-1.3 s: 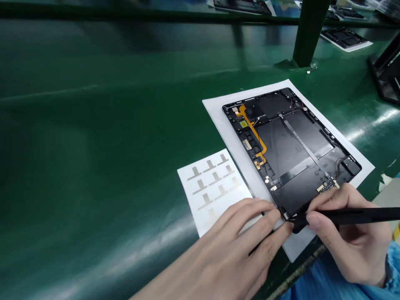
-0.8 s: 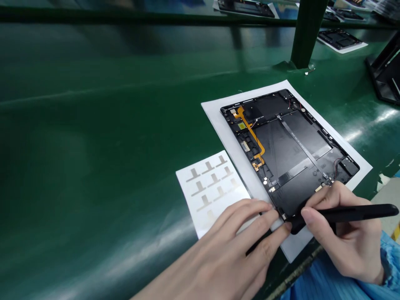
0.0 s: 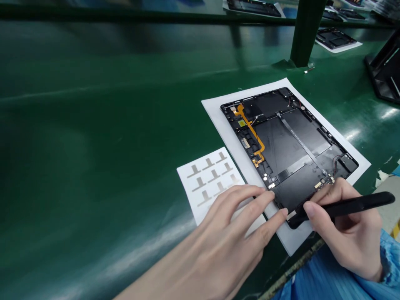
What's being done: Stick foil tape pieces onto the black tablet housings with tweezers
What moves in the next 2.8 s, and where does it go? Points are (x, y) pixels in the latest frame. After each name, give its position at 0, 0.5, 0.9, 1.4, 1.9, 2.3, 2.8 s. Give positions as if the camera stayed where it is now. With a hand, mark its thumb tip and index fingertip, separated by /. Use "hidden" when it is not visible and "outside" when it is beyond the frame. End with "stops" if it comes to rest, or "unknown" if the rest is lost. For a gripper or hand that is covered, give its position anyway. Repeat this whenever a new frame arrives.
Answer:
black tweezers: (347, 208) (349, 215) (347, 200) (340, 198) (338, 185) (335, 187) (363, 172)
left hand: (249, 231)/(287, 215) (249, 227)/(287, 214) (251, 241)/(285, 228) (254, 240)/(284, 229) (251, 239)/(290, 222) (253, 238)/(287, 221) (258, 231)/(290, 220)
right hand: (303, 205)/(318, 224) (302, 218)/(316, 230) (309, 211)/(316, 216) (303, 210)/(313, 213) (306, 196)/(313, 200) (306, 193)/(316, 201) (330, 174)/(335, 186)

